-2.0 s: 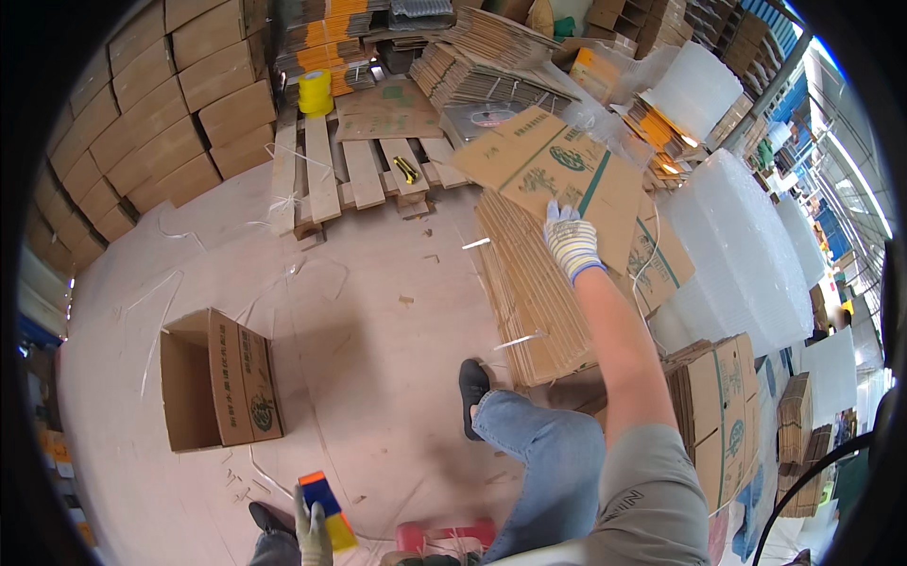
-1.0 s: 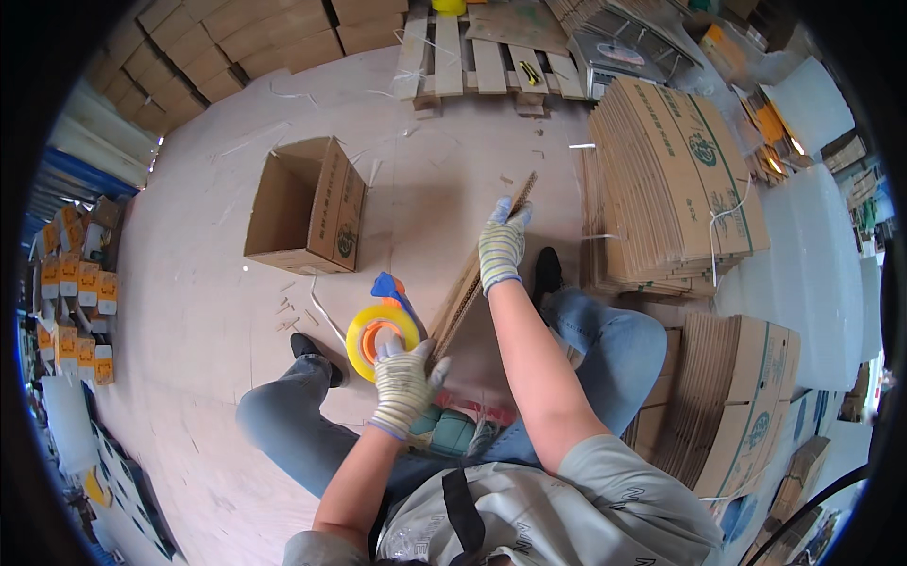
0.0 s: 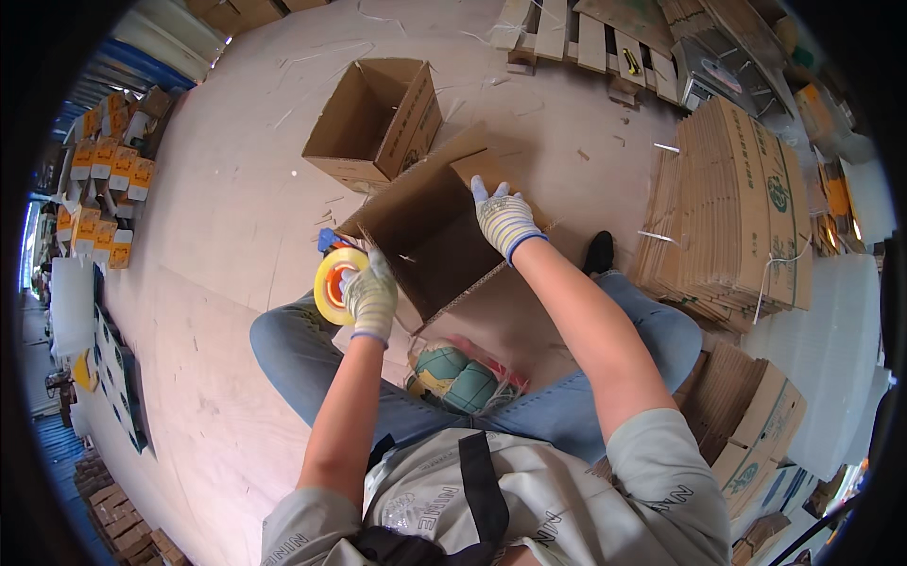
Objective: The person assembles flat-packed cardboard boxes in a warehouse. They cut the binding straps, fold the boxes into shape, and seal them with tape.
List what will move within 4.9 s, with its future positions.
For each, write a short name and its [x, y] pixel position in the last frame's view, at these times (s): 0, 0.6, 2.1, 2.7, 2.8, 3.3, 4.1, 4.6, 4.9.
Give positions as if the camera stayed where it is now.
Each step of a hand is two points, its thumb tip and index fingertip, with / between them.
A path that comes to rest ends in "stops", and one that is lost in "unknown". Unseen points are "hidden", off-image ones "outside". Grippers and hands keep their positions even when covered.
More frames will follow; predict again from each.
blue and orange tape dispenser with yellow roll: [340, 277] [372, 296] [454, 126] [462, 135] [467, 135] [442, 128] [413, 260] [420, 272] [416, 283]
brown cardboard box with green print: [432, 233] [458, 232] [468, 263] [464, 258] [464, 259] [457, 250] [462, 254] [473, 247] [473, 247]
left hand: [385, 257]/[369, 269] [423, 275]/[405, 281] [509, 166]/[488, 154] [500, 172]/[487, 166] [500, 172]/[489, 167] [462, 167]/[465, 147] [378, 247]/[385, 265] [390, 266]/[387, 288] [392, 277]/[388, 296]
right hand: [496, 212]/[483, 178] [452, 265]/[470, 207] [504, 193]/[530, 194] [501, 193]/[525, 199] [502, 193]/[525, 200] [495, 185]/[510, 188] [502, 185]/[502, 183] [471, 179]/[477, 198] [435, 208]/[453, 239]

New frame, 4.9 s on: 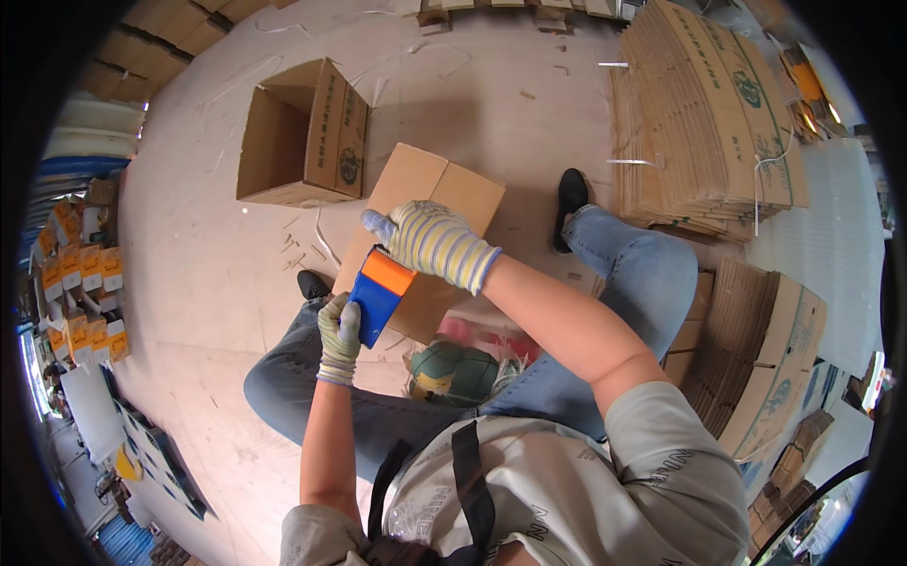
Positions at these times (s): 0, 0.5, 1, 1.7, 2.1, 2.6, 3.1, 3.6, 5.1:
blue and orange tape dispenser with yellow roll: [380, 294] [404, 241] [413, 255] [367, 375] [395, 300] [357, 352] [410, 291] [405, 288] [366, 244]
brown cardboard box with green print: [429, 233] [429, 233] [421, 226] [369, 248] [396, 189] [421, 153] [441, 139] [430, 158] [453, 204]
left hand: [352, 298]/[357, 316] [386, 251]/[385, 268] [395, 272]/[392, 270] [364, 379]/[358, 386] [394, 304]/[383, 307] [360, 339]/[344, 358] [407, 245]/[392, 252] [402, 277]/[383, 287] [398, 211]/[394, 217]
right hand: [364, 219]/[399, 240] [470, 83]/[487, 93] [435, 174]/[449, 175] [384, 191]/[387, 160] [371, 227]/[362, 197] [381, 193]/[375, 161] [380, 195]/[379, 159] [481, 139]/[507, 118] [494, 147]/[501, 149]

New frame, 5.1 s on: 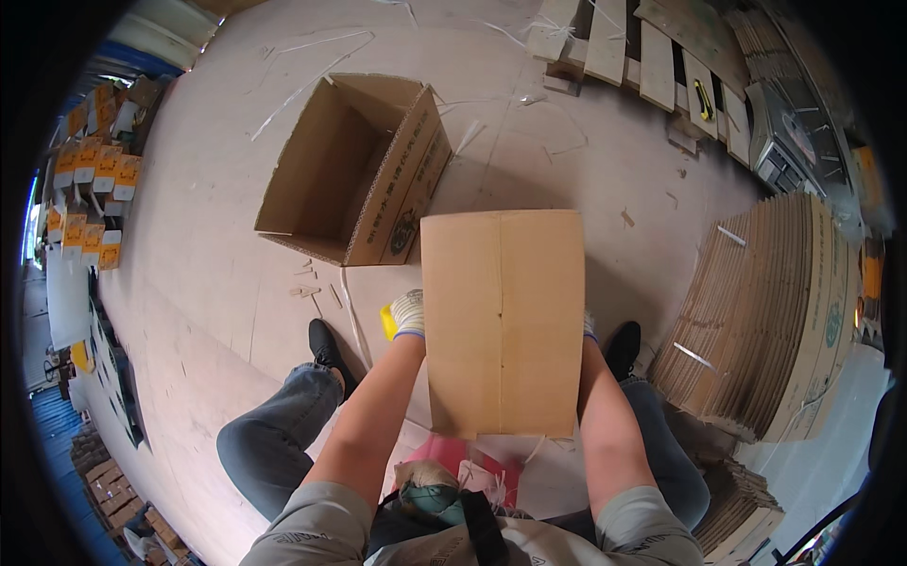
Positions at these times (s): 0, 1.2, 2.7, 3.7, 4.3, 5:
blue and orange tape dispenser with yellow roll: [390, 320] [310, 354] [400, 398] [399, 415] [309, 382] [331, 405]
brown cardboard box with green print: [502, 320] [334, 150] [325, 146] stops
brown cardboard box with green print: hidden [821, 314] hidden [544, 358] [459, 317] [451, 308]
left hand: [438, 297]/[430, 298] [299, 354]/[308, 369] [408, 397]/[409, 355] [472, 477]/[452, 437] [361, 370]/[350, 369] [411, 386]/[376, 373]
right hand: [569, 264]/[574, 265] [356, 168]/[390, 162] [868, 381]/[879, 359] [643, 301]/[639, 286] [559, 318]/[566, 264] [456, 364]/[486, 296]

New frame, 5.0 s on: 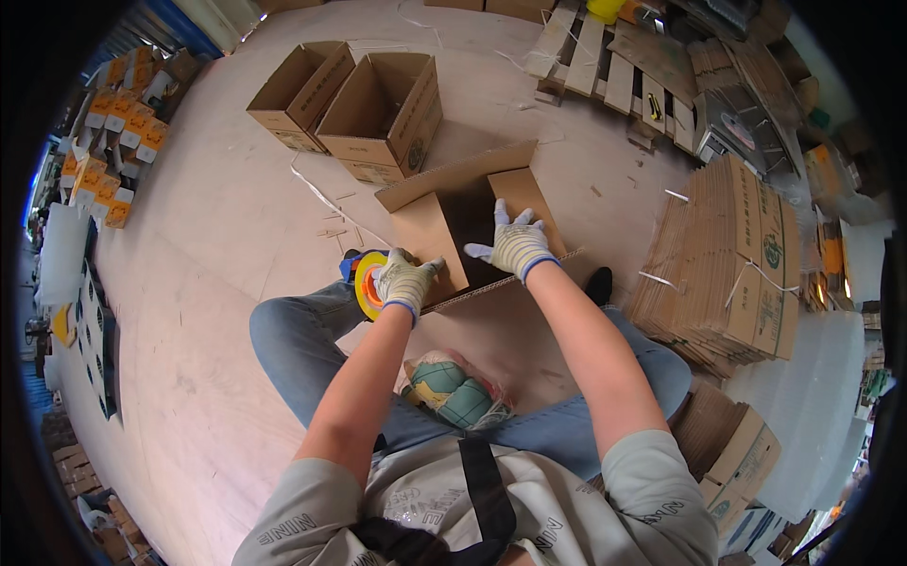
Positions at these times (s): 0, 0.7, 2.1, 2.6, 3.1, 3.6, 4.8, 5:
blue and orange tape dispenser with yellow roll: [368, 280] [423, 124] [437, 178] [478, 142] [471, 156] [447, 240] [468, 240] [486, 226]
brown cardboard box with green print: [472, 226] [473, 233] [481, 238] [488, 256] [477, 248] [482, 231] [499, 227] [499, 227]
left hand: [442, 262]/[411, 259] [446, 177]/[438, 163] [456, 221]/[461, 205] [530, 184]/[503, 168] [471, 209]/[485, 194] [479, 261]/[448, 241] [463, 235]/[446, 245] [480, 214]/[460, 229]

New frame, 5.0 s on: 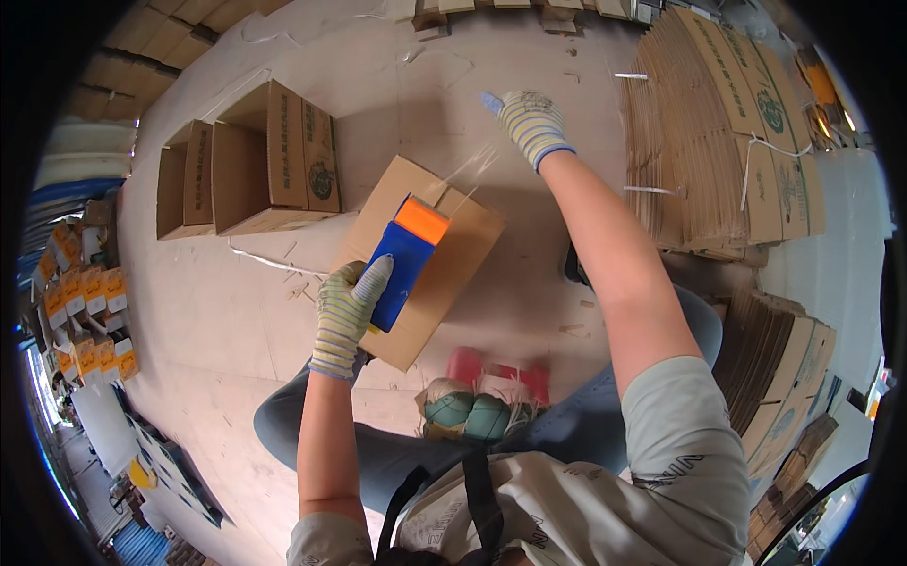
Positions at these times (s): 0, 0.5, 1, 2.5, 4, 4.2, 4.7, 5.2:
blue and orange tape dispenser with yellow roll: [402, 262] [414, 258] [321, 375] [324, 449] [335, 389] [360, 372] [351, 337] [332, 233]
brown cardboard box with green print: [418, 262] [416, 265] [380, 299] [387, 270] [365, 283] [365, 283] [418, 270] [443, 176]
left hand: [384, 261]/[380, 277] [391, 251]/[389, 277] [317, 364]/[328, 372] [307, 450]/[309, 460] [334, 422]/[319, 404] [343, 402]/[331, 393] [387, 303]/[379, 311] [363, 224]/[361, 230]
right hand: [484, 97]/[506, 114] [460, 178]/[469, 177] [513, 213]/[521, 199] [342, 261]/[332, 234] [314, 345]/[361, 344] [395, 224]/[418, 248] [472, 221]/[482, 226] [511, 190]/[526, 187]

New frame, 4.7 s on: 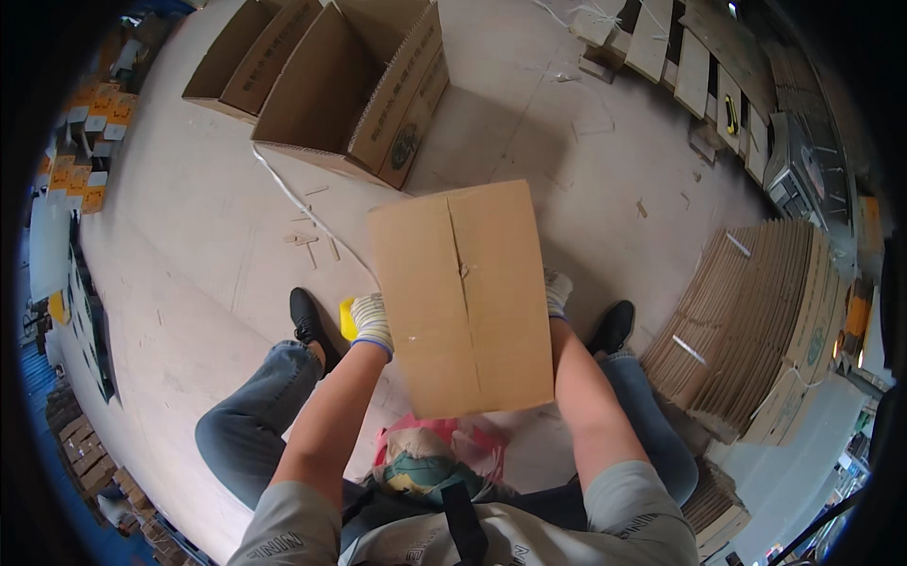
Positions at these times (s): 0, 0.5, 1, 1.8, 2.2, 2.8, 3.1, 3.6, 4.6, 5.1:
blue and orange tape dispenser with yellow roll: [349, 318] [398, 205] [407, 274] [264, 273] [262, 285] [267, 275] [261, 271] [241, 284] [172, 336] [154, 323]
brown cardboard box with green print: [354, 92] [354, 92] [354, 92] [354, 92] [354, 92] [354, 92] [354, 92] [354, 92] [370, 96] [226, 291]
brown cardboard box with green print: [462, 297] [561, 238] [509, 312] [456, 124] [456, 124] [456, 124] [456, 124] [456, 124] [456, 124] hidden
left hand: [407, 306]/[392, 307] [440, 220]/[431, 221] [409, 259]/[399, 271] [252, 277]/[268, 287] [252, 292]/[269, 299] [258, 286]/[270, 297] [253, 281]/[265, 291] [232, 298]/[248, 299] [163, 351]/[190, 342] [163, 336]/[178, 337]
right hand: [531, 273]/[535, 281] [598, 283]/[604, 281] [595, 285]/[616, 267] [364, 192]/[360, 188] [277, 151]/[270, 147] [262, 119]/[258, 109] [253, 169]/[249, 163] [159, 347]/[142, 321] [346, 153]/[362, 131] [383, 436]/[348, 411]

